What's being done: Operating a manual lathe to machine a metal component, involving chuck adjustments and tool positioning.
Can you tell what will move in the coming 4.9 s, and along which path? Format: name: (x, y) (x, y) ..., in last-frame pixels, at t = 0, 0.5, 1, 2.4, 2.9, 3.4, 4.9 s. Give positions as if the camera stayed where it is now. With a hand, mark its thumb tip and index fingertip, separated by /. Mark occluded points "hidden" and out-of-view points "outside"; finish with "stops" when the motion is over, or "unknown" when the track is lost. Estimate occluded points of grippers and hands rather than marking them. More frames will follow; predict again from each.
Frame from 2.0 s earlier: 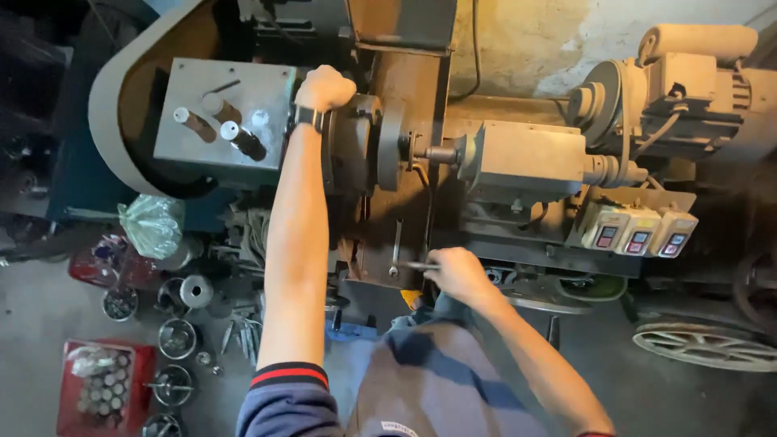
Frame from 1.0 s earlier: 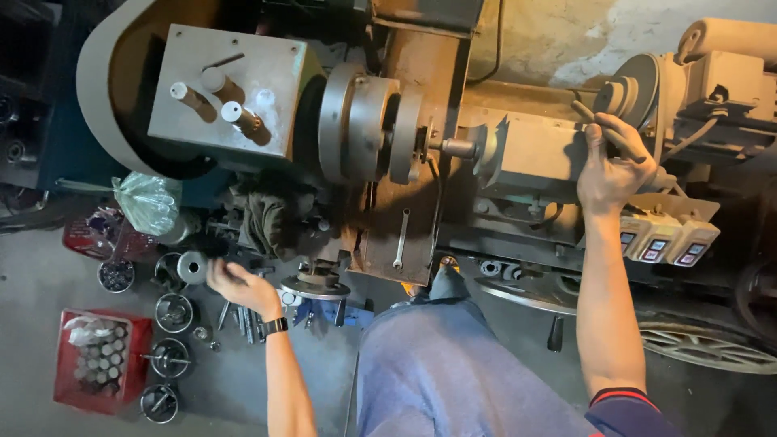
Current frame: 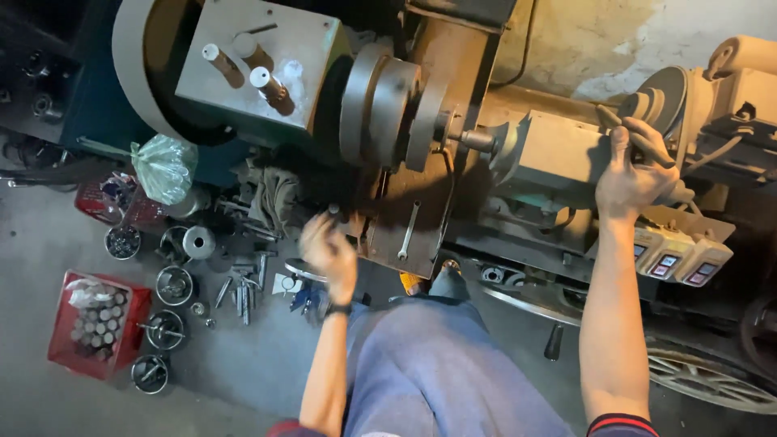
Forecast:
T-handle chuck key: (634, 136) (637, 133) (645, 137) (645, 131) (651, 134) (599, 38) (617, 89)
left hand: (329, 232)/(331, 220) (255, 252)/(240, 246) (387, 48)/(380, 58) (366, 116)/(345, 90) (359, 141)/(346, 125) (390, 43)/(371, 55) (304, 253)/(283, 254)
right hand: (622, 123)/(625, 122) (626, 122)/(628, 120) (633, 123)/(634, 120) (641, 121)/(636, 118) (652, 123)/(639, 125) (564, 32)/(570, 40) (606, 88)/(603, 95)

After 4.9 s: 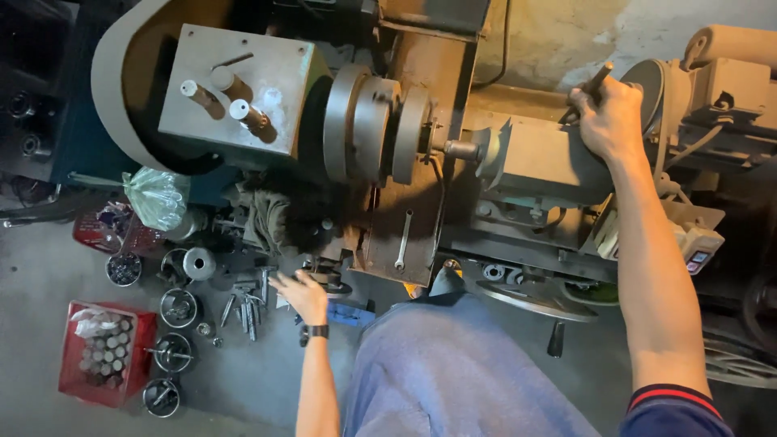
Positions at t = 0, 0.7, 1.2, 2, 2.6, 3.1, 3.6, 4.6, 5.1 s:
T-handle chuck key: (589, 91) (592, 90) (589, 89) (588, 90) (515, 67) (444, 53) (597, 59) (612, 83) (493, 34)
left hand: (298, 273)/(278, 275) (363, 66)/(354, 75) (340, 231)/(338, 217) (338, 200)/(333, 182) (354, 88)/(334, 73) (365, 66)/(335, 67) (349, 119)/(328, 100) (357, 84)/(335, 75) (362, 68)/(344, 82)
right hand: (579, 90)/(576, 97) (585, 91)/(580, 100) (578, 89)/(577, 97) (578, 95)/(577, 96) (527, 34)/(528, 54) (439, 28)/(443, 43) (592, 47)/(594, 34) (611, 81)/(604, 83) (488, 25)/(481, 28)

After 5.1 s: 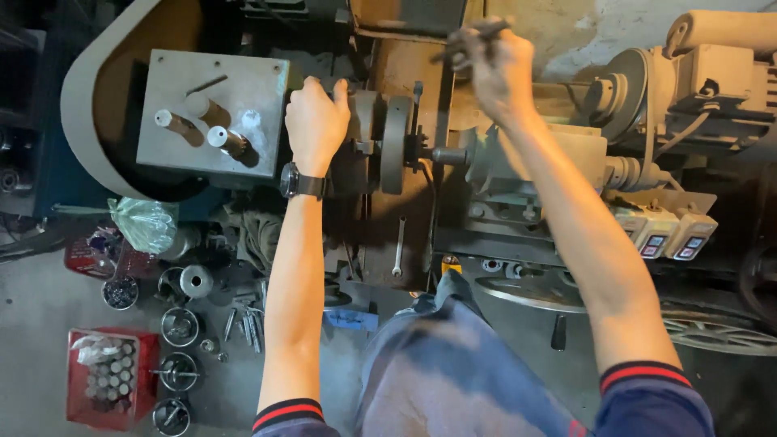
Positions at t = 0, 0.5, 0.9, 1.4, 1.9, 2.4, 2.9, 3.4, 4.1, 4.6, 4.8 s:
round metal lathe chuck: (365, 142) (367, 141) (359, 139) (362, 144) (363, 134) (363, 159) (364, 151) (360, 137) (367, 143) (362, 143) (357, 137)
T-handle chuck key: (471, 40) (517, 58) (590, 86) (594, 85) stops
left hand: (340, 82)/(324, 97) (338, 93)/(316, 90) (345, 221)/(326, 211) (333, 142)/(307, 123) (314, 291)/(282, 298) (328, 221)/(321, 196) (336, 132)/(310, 112) (316, 292)/(292, 295) (349, 78)/(333, 87) (337, 250)/(331, 236) (318, 296)/(292, 300)
right hand: (465, 32)/(459, 34) (529, 43)/(519, 34) (588, 86)/(577, 87) (584, 80)/(583, 91) (587, 81)/(581, 97) (588, 79)/(592, 102) (591, 73)/(593, 98) (588, 81)/(585, 95) (589, 78)/(589, 94) (594, 85)/(584, 90) (590, 86)/(580, 94)

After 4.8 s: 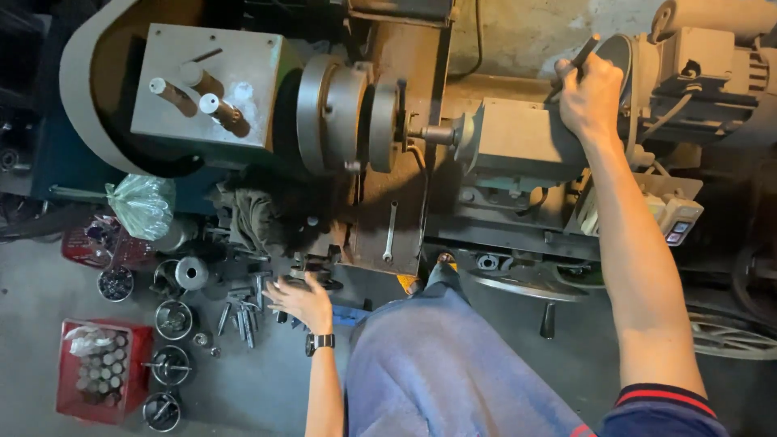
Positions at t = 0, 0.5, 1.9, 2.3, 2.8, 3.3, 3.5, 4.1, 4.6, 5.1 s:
T-handle chuck key: (575, 64) (576, 63) hidden (563, 51) (562, 59) (526, 33) (432, 19) (580, 64) (581, 61) (569, 63)
left hand: (304, 274)/(279, 277) (301, 208)/(294, 188) (323, 127)/(295, 112) (314, 130)/(299, 112) (319, 148)/(290, 132) (333, 50)/(321, 64) (334, 49)/(320, 65) (325, 163)/(301, 148) (333, 62)/(312, 47) (326, 120)/(297, 97)

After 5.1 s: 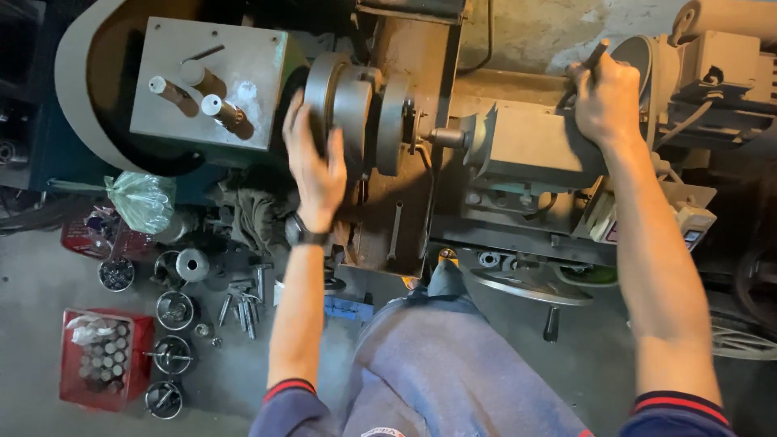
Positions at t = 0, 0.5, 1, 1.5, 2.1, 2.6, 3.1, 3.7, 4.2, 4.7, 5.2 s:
T-handle chuck key: (585, 69) (421, 35) (507, 48) (586, 59) (587, 63) (583, 67) (453, 27) (592, 69) (597, 67) stops
left hand: (332, 129)/(302, 105) (342, 54)/(320, 69) (332, 77)/(312, 71) (323, 158)/(307, 141) (331, 173)/(308, 158) (341, 66)/(325, 55) (340, 57)/(319, 64) (331, 146)/(303, 130) (349, 51)/(328, 39) (324, 212)/(311, 200) (280, 272)/(262, 269)
right hand: (583, 64)/(575, 70) (417, 10)/(417, 32) (537, 2)/(532, 2) (587, 59)/(572, 68) (585, 61)/(573, 70) (581, 62)/(573, 71) (453, 17)/(444, 18) (587, 60)/(579, 70) (596, 66)/(583, 70) (590, 58)/(589, 75) (595, 66)/(589, 78)

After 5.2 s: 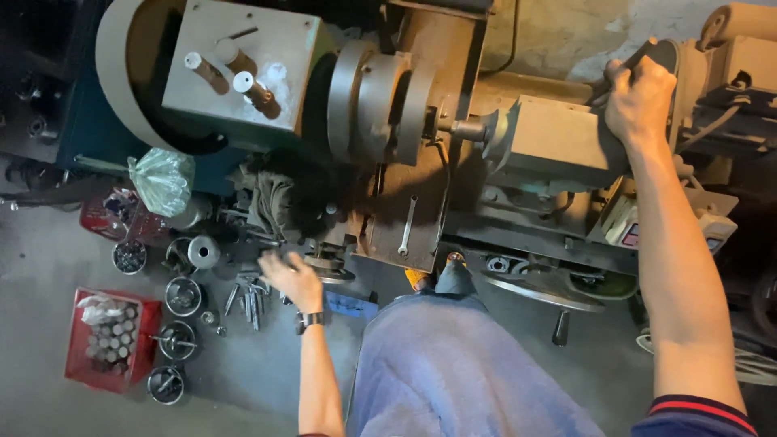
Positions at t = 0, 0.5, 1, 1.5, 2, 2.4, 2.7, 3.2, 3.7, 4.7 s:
T-handle chuck key: (624, 68) (628, 70) (631, 67) (643, 63) (427, 226) hidden hidden hidden hidden hidden
small silver wrench: (408, 226) (408, 226) (408, 226) (408, 226) (408, 226) (408, 226) (408, 226) (454, 180) (442, 161) (437, 161)
left hand: (293, 255)/(276, 251) (380, 34)/(361, 39) (353, 169)/(330, 153) (354, 76)/(342, 55) (351, 61)/(339, 47) (345, 72)/(331, 56) (345, 73)/(332, 57) (349, 70)/(338, 54) (357, 71)/(334, 50) (353, 74)/(332, 56)
right hand: (621, 66)/(613, 78) (625, 58)/(622, 82) (626, 60)/(631, 87) (644, 54)/(630, 57) (433, 237)/(413, 224) (408, 199)/(421, 193) (399, 200)/(403, 191) (451, 167)/(455, 161) (446, 146)/(448, 140) (438, 148)/(439, 146)

